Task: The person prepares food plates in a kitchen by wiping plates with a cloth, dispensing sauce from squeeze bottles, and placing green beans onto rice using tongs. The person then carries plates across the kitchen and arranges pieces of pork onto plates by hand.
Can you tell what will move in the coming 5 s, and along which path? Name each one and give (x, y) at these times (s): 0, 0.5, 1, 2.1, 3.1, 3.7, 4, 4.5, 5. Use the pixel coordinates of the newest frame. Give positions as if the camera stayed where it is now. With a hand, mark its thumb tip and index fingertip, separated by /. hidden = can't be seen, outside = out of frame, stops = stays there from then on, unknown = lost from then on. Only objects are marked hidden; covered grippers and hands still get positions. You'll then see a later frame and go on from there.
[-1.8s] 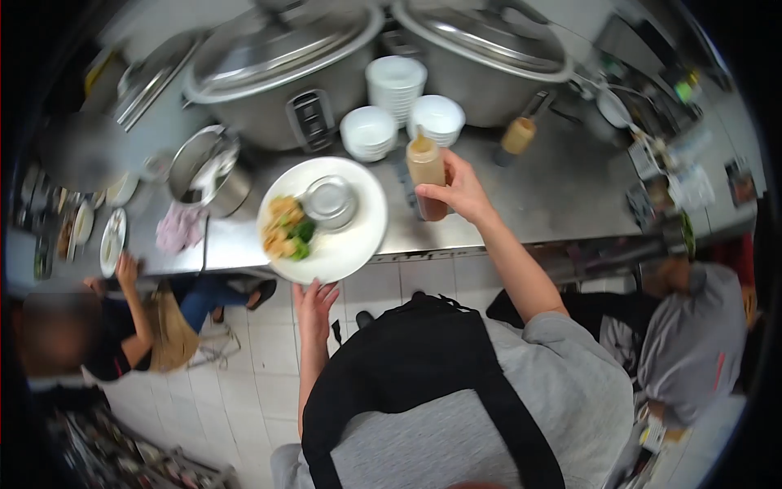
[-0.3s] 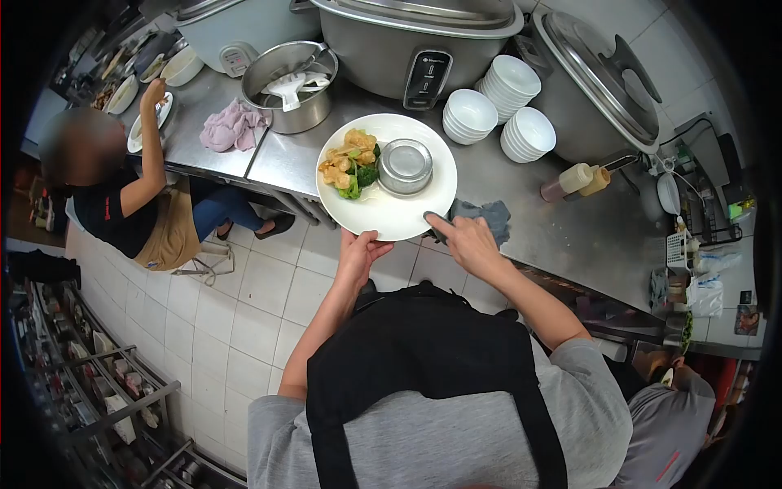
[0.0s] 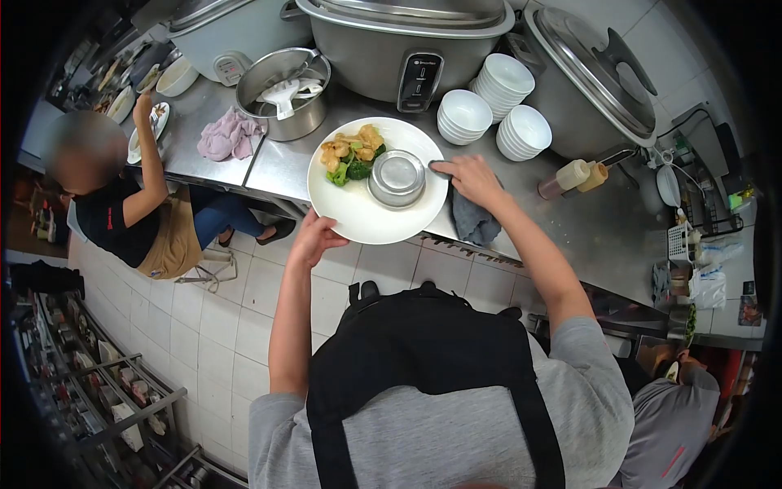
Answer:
white plate with broccoli and fried food: (378, 181) (365, 180) (353, 182) (342, 188) (346, 185) (354, 189) (353, 188) (346, 194) (345, 193)
gray-blue cloth: (474, 216) (455, 211) (461, 207) (440, 174) (430, 199) (459, 207) (440, 210) (428, 181) (428, 181)
metal rice mold cup: (397, 178) (375, 191) (350, 196) (321, 187) (325, 187) (334, 193) (334, 190) (327, 183) (328, 182)
left hand: (333, 217)/(330, 198) (335, 229)/(329, 214) (341, 236)/(329, 224) (291, 217)/(286, 193) (302, 220)/(294, 198) (315, 229)/(305, 209) (329, 234)/(303, 220) (290, 213)/(289, 184) (289, 211)/(289, 182)
right hand: (457, 174)/(438, 163) (440, 166)/(418, 161) (441, 193)/(421, 183) (427, 174)/(404, 175) (424, 171)/(429, 163) (486, 179)/(494, 166) (447, 197)/(456, 190) (407, 135)/(395, 129) (419, 170)/(401, 172)

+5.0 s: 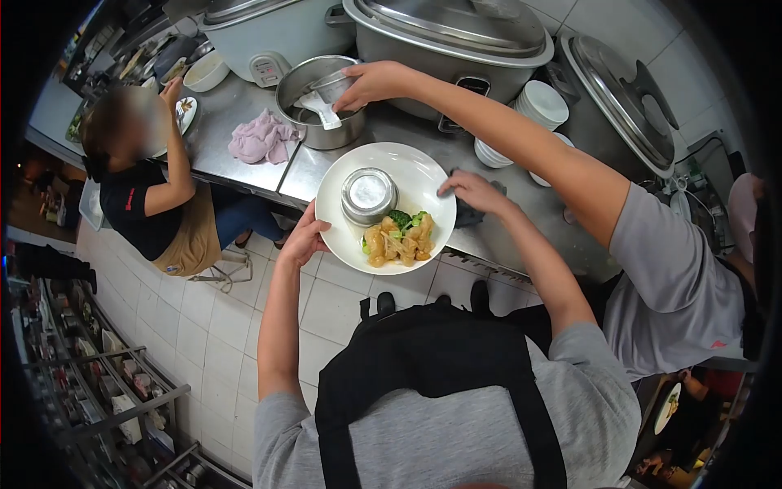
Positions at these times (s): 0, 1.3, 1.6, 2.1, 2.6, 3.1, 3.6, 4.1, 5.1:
white plate with broccoli and fried food: (385, 208) (398, 203) (439, 218) (412, 192) (418, 190) stops
gray-blue cloth: (472, 208) (514, 212) (523, 203) (521, 211) stops
metal rice mold cup: (369, 196) (410, 204) (457, 216) (411, 200) (412, 194) (414, 194) (411, 183) (384, 97) (310, 70)
round metal mold insert: hidden hidden hidden hidden hidden hidden hidden (395, 182) (313, 67)
left hand: (329, 222)/(327, 192) (372, 249)/(363, 218) (408, 257)/(407, 228) (422, 242)/(398, 225) (402, 211)/(402, 192) (406, 216)/(402, 197) (393, 202)/(387, 180) (368, 100)/(381, 90) (307, 53)/(307, 47)
right hand: (458, 191)/(441, 191) (527, 233)/(539, 220) (521, 228)/(530, 211) (454, 211)/(448, 200) (417, 210)/(414, 206) (420, 203)/(412, 201) (444, 207)/(452, 204) (406, 206)/(412, 198) (315, 113)/(349, 89)

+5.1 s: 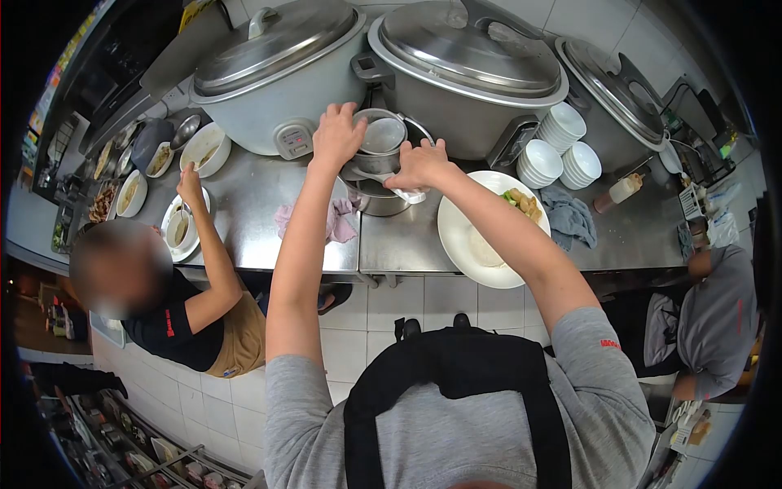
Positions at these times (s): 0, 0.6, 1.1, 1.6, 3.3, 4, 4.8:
white plate with broccoli and fried food: (492, 230) (492, 230) (492, 230) (492, 230) (674, 260) (663, 241) (686, 233)
gray-blue cloth: (568, 219) (568, 219) (568, 219) (568, 219) (568, 219) (616, 240) (516, 244)
metal rice mold cup: (378, 137) (376, 133) (368, 131) (387, 168) stops
round metal mold insert: (381, 133) (376, 125) (371, 121) (393, 162) (390, 170) stops
white rice paddles: (397, 187) (392, 163) (416, 133) (399, 140) (417, 142) stops
shallow metal bowl: (378, 155) (378, 148) (376, 149) (383, 173) hidden hidden hidden
left hand: (362, 117)/(351, 108) (372, 150)/(368, 140) (371, 159)/(364, 149) (415, 181)/(393, 172) (638, 251)/(621, 251) (625, 231)/(623, 218) (530, 262)/(538, 247)
right hand: (390, 182)/(409, 149) (414, 163)/(413, 161) (421, 146)/(413, 141) (417, 133)/(409, 117) (657, 287)/(651, 289) (657, 267)/(650, 259) (591, 273)/(587, 276)

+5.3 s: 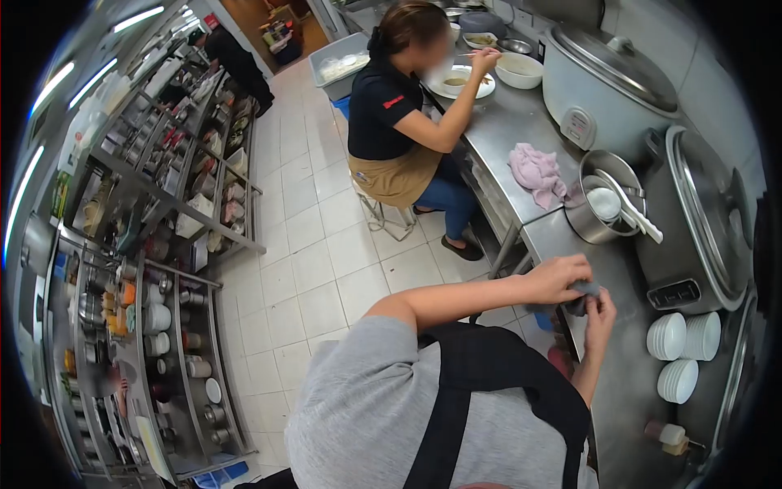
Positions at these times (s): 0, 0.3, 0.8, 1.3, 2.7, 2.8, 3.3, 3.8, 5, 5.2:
gray-blue cloth: (584, 295) (614, 279) (628, 278) hidden hidden hidden hidden hidden hidden hidden
left hand: (578, 293)/(586, 278) (562, 273)/(574, 264) (442, 308)/(444, 291) (332, 297)/(327, 281) (247, 215)/(248, 224) (245, 201)/(245, 209) (241, 101)/(242, 103) (242, 141)/(242, 147) (198, 88)/(199, 91) (196, 91)/(197, 94)
right hand: (589, 292)/(588, 285) (652, 281)/(654, 277) (598, 271)/(616, 258) (606, 230)/(628, 228) (254, 86)/(251, 91) (259, 85)/(256, 89) (248, 77)/(247, 80) (233, 76)/(233, 79) (209, 82)/(211, 85) (208, 83)/(209, 84)

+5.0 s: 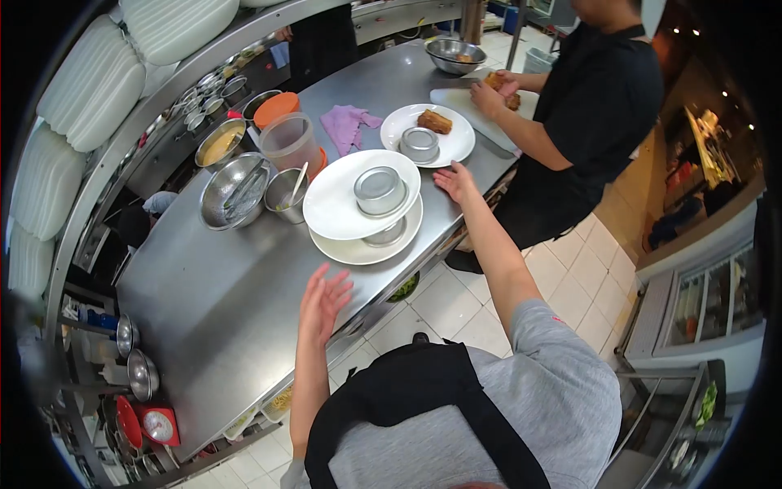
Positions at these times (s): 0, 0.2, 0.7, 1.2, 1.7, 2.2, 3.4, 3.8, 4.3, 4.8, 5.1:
white plate with metal mold only: (362, 194) (362, 192) (366, 190) (389, 139) (414, 129) (418, 136) (277, 414) hidden hidden hidden hidden
white plate with pork: (428, 134) (427, 135) (458, 168) (494, 221) (515, 255) (512, 245) outside outside outside outside hidden
metal rice mold cup: (419, 144) (419, 144) (449, 178) (485, 235) (505, 272) (509, 268) outside outside outside outside hidden
left hand: (321, 275)/(326, 262) (327, 231)/(329, 227) (337, 228)/(326, 211) (368, 169)/(354, 153) (416, 150)/(392, 146) (422, 143)/(418, 149) outside outside outside outside unknown
right hand: (451, 156)/(447, 162) (445, 155)/(445, 155) (478, 197)/(480, 189) (513, 267)/(517, 253) (532, 307)/(536, 293) (544, 295)/(545, 277) outside outside outside outside outside

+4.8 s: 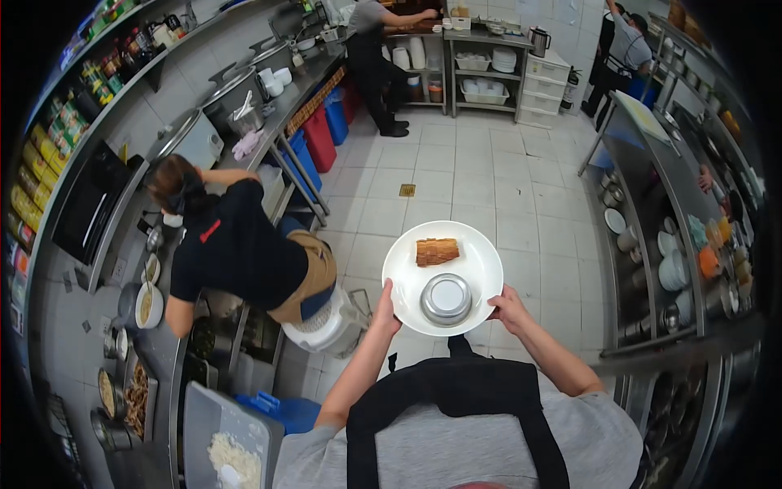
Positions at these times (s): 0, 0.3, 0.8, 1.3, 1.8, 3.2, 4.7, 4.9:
white plate with pork: (442, 278) (428, 190) (383, 132) (381, 75) (327, 85) (290, 96) stops
metal rice mold cup: (446, 298) (435, 204) (389, 138) (385, 79) (332, 86) (295, 86) stops
left hand: (386, 275)/(401, 275) (381, 193)/(397, 193) (347, 143)/(358, 143) (353, 82)/(362, 84) (316, 96)/(313, 101) (303, 87)/(285, 86) (302, 87)/(298, 88) (299, 82)/(294, 84)
right hand: (489, 297)/(482, 282) (471, 193)/(465, 188) (416, 122)/(410, 123) (405, 68)/(400, 70) (347, 73)/(342, 76) (304, 85)/(292, 84) (297, 85)/(295, 86) (295, 79)/(292, 81)

